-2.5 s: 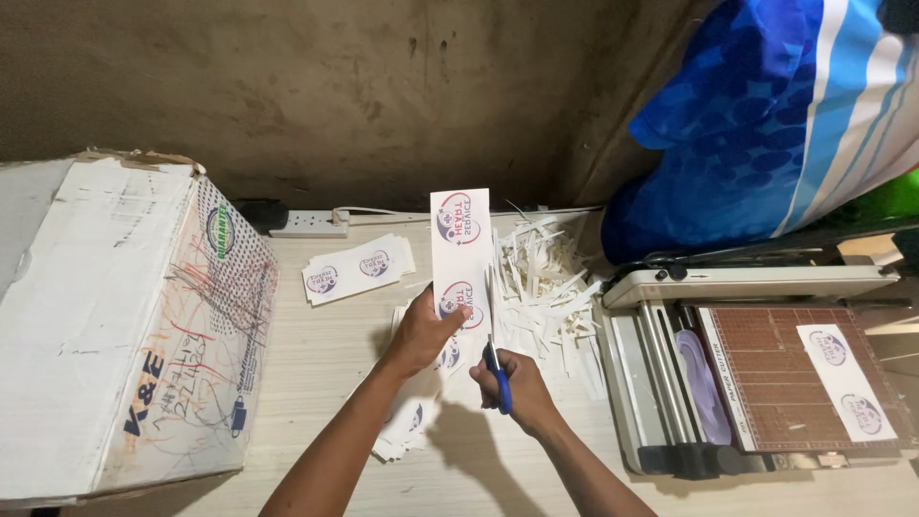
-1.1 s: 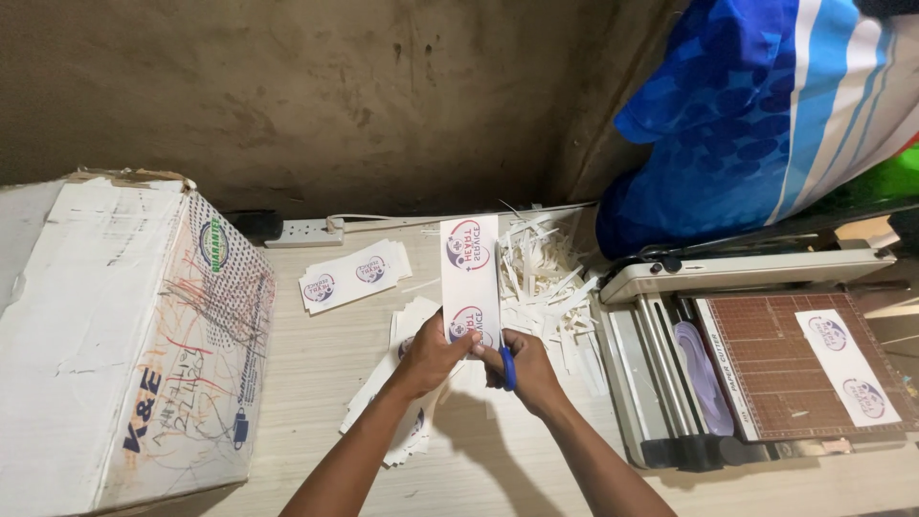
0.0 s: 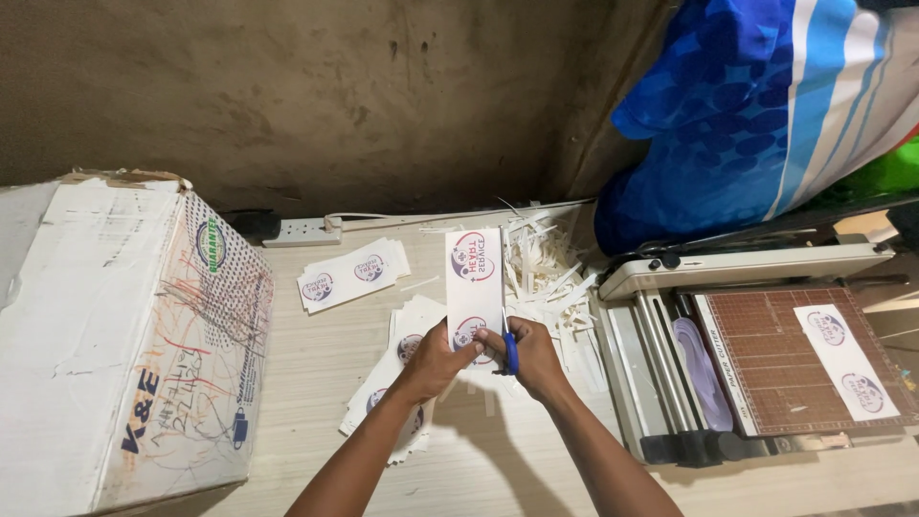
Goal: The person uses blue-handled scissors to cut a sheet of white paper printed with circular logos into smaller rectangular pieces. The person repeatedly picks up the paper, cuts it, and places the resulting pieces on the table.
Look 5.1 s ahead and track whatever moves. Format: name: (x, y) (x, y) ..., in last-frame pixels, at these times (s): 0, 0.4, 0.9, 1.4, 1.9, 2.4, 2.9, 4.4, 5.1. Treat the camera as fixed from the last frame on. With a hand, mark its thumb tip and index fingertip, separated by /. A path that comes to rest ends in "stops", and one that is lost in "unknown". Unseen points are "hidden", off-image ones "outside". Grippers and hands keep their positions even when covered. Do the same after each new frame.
blue-handled scissors: (508, 333) (510, 324) (526, 326) (511, 356) (506, 358) (508, 357) (509, 355) (513, 341) (478, 338)
white paper sheet with two logos: (475, 294) (455, 297) (412, 339) (345, 320) (303, 279) (311, 272) (318, 276) stops
white paper sheet with two logos: (398, 376) (398, 376) (398, 376) (398, 376) (398, 376) (398, 376) (398, 376) (394, 319) (389, 314)
left hand: (481, 346)/(478, 322) (473, 340)/(471, 320) (405, 337)/(407, 334) (356, 344)/(355, 343) (317, 308)/(316, 306) (321, 301)/(322, 303) (401, 377)/(373, 355) (390, 325)/(378, 313) (427, 318)/(425, 310)
right hand: (480, 329)/(482, 336) (482, 352)/(488, 351) (505, 344)/(510, 347) (501, 373)/(504, 374) (499, 377)/(510, 384) (498, 373)/(512, 383) (508, 373)/(514, 378) (496, 349)/(491, 360) (456, 368)/(463, 364)

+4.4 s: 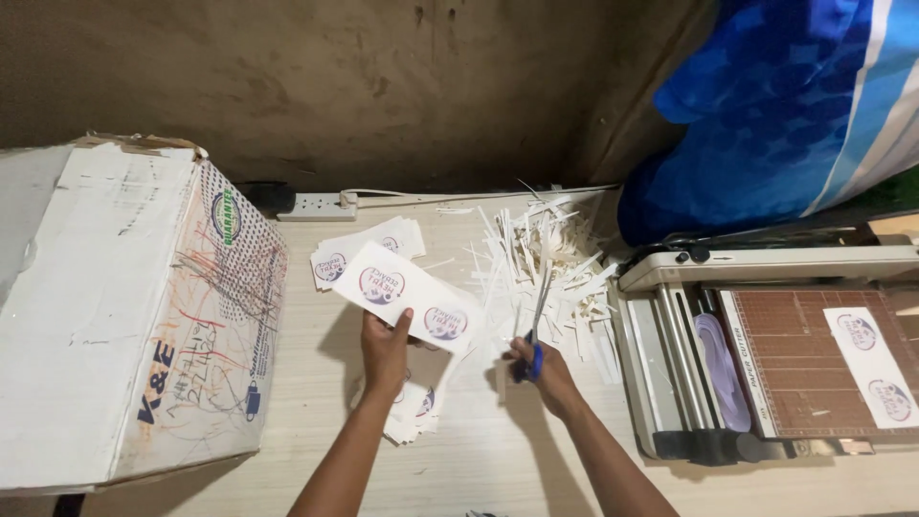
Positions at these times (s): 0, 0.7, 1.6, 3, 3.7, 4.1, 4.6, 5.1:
blue-handled scissors: (534, 332) (501, 329) (486, 347) (544, 318) (555, 269) (568, 282) (501, 339) (481, 348)
white paper sheet with two logos: (411, 303) (406, 300) (395, 288) (445, 295) (474, 348) (461, 309) (407, 272) (408, 268)
left hand: (409, 312)/(396, 298) (450, 307)/(446, 298) (456, 292)/(448, 281) (493, 325)/(489, 308) (475, 343)/(476, 326) (450, 319)/(476, 302) (453, 286)/(452, 276) (456, 280)/(449, 262)
right hand: (517, 340)/(510, 350) (477, 360)/(484, 355) (466, 369)/(474, 374) (520, 335)/(516, 339) (527, 291)/(529, 282) (532, 295)/(537, 296) (475, 367)/(480, 362) (459, 374)/(466, 375)

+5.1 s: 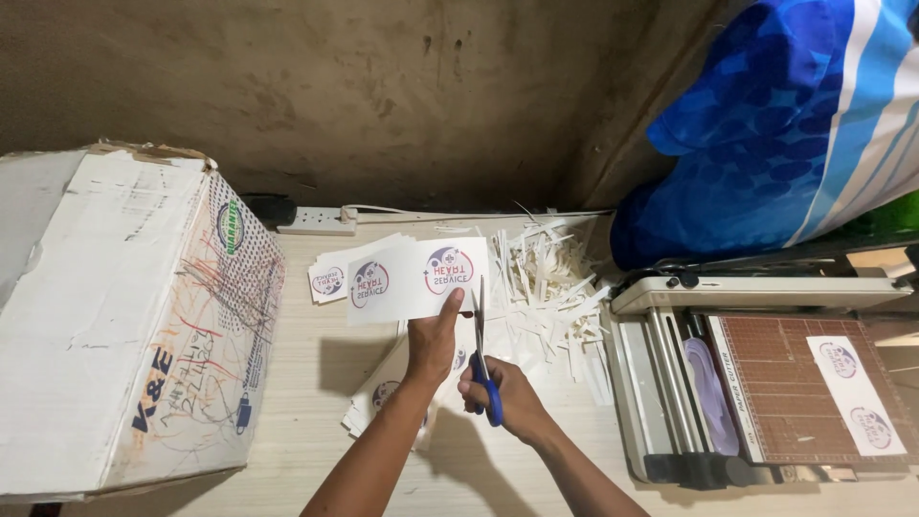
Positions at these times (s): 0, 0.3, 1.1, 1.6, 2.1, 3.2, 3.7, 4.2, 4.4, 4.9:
blue-handled scissors: (481, 359) (483, 358) (501, 349) (505, 348) (543, 325) (482, 375) (486, 366) (486, 367) (489, 359) (493, 351)
white paper sheet with two logos: (414, 279) (415, 278) (437, 293) (441, 293) (477, 307) (437, 257) (442, 256) (441, 254) (451, 261) (458, 271)
left hand: (460, 292)/(454, 274) (462, 291)/(458, 275) (484, 315)/(480, 300) (485, 315)/(484, 304) (478, 326)/(477, 306) (443, 297)/(438, 282) (447, 297)/(444, 281) (450, 296)/(445, 278) (454, 301)/(451, 284) (461, 312)/(459, 296)
right hand: (459, 383)/(465, 386) (461, 376)/(468, 384) (478, 363)/(484, 375) (482, 363)/(491, 375) (512, 346)/(518, 346) (462, 398)/(468, 398) (465, 389)/(472, 393) (465, 383)/(476, 395) (468, 380)/(476, 386) (471, 366)/(480, 377)

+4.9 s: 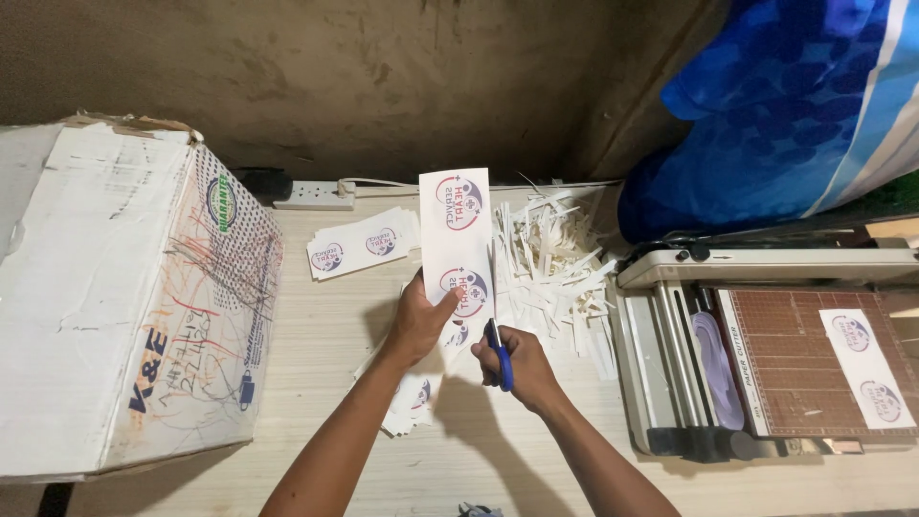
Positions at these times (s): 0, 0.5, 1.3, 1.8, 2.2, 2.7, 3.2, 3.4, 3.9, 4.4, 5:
blue-handled scissors: (495, 329) (502, 327) (512, 324) (520, 308) (524, 295) (578, 263) (550, 291) (550, 294) (493, 349) (483, 344) (483, 341)
white paper sheet with two logos: (458, 247) (464, 256) (473, 264) (481, 275) (483, 280) (488, 294) (473, 311) (471, 281) (426, 234) (439, 229) (445, 229)
left hand: (461, 290)/(459, 273) (466, 300)/(462, 277) (474, 309)/(472, 287) (482, 319)/(480, 296) (482, 322)/(478, 296) (446, 304)/(442, 283) (405, 256)/(433, 252) (460, 297)/(465, 285) (447, 283)/(442, 275) (451, 279)/(450, 266) (455, 278)/(450, 267)
right hand: (473, 345)/(482, 355) (473, 337)/(481, 346) (479, 326)/(486, 337) (490, 309)/(486, 308) (497, 307)/(499, 308) (542, 285)/(546, 278) (523, 316)/(529, 314) (516, 312)/(522, 311) (473, 376)/(477, 370) (461, 368)/(470, 372) (462, 362)/(473, 371)

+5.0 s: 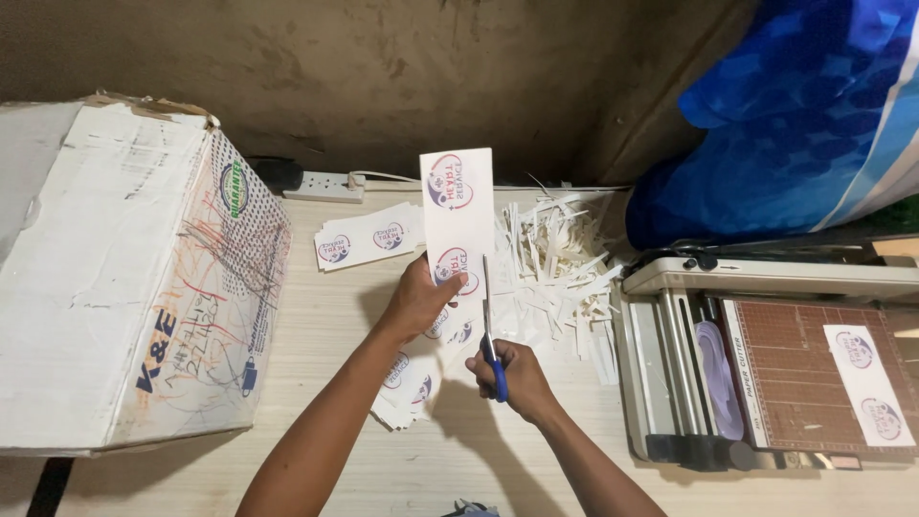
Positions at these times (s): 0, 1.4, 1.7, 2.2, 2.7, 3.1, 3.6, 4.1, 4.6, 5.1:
blue-handled scissors: (490, 339) (510, 322) (512, 320) (523, 312) (529, 319) (542, 313) (553, 309) (541, 339) (529, 346) (527, 346)
white paper sheet with two logos: (458, 225) (482, 253) (484, 257) (494, 267) (500, 281) (495, 280) (477, 324) (445, 305) (382, 278) (358, 243)
left hand: (466, 275)/(461, 264) (488, 304)/(480, 292) (490, 308)/(481, 292) (504, 320)/(500, 303) (503, 336)/(504, 310) (508, 327)/(506, 310) (437, 320)/(437, 321) (407, 318)/(410, 318) (354, 298)/(360, 296) (333, 255)/(336, 257)
right hand: (468, 359)/(479, 368) (482, 330)/(488, 340) (483, 327)/(496, 346) (495, 314)/(495, 320) (500, 315)/(499, 322) (512, 329)/(519, 335) (529, 331)/(534, 327) (520, 348)/(529, 360) (510, 357)/(518, 368) (509, 354)/(516, 368)

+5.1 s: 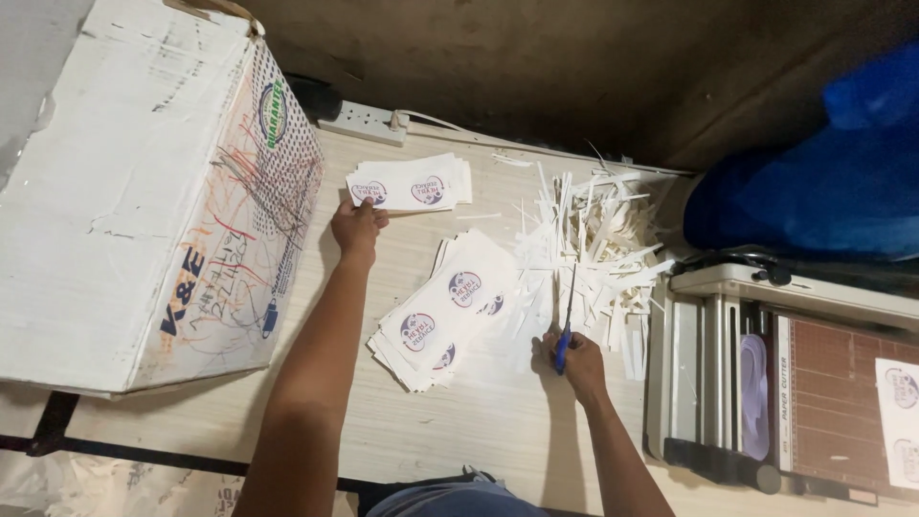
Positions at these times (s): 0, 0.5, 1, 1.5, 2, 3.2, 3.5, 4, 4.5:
blue-handled scissors: (566, 327) (568, 326) (567, 327) (569, 328) (569, 327) (578, 303) (576, 299) (536, 332) (544, 325)
white paper sheet with two logos: (441, 310) (441, 310) (441, 310) (441, 310) (443, 307) (498, 279) (483, 294) (458, 244) (463, 246)
left hand: (370, 198)/(373, 200) (438, 318)/(423, 293) (445, 325)/(426, 295) (437, 312)/(425, 294) (427, 293)/(420, 296) (501, 310)/(493, 287) (528, 324)/(522, 302) (519, 260)/(511, 242) (527, 262)/(517, 244)
right hand: (546, 333)/(550, 348) (548, 334)/(551, 346) (548, 337)/(549, 345) (549, 337)/(552, 347) (549, 336)/(551, 348) (541, 310)/(543, 306) (543, 312)/(545, 301) (510, 361)/(516, 355) (517, 347)/(522, 350)

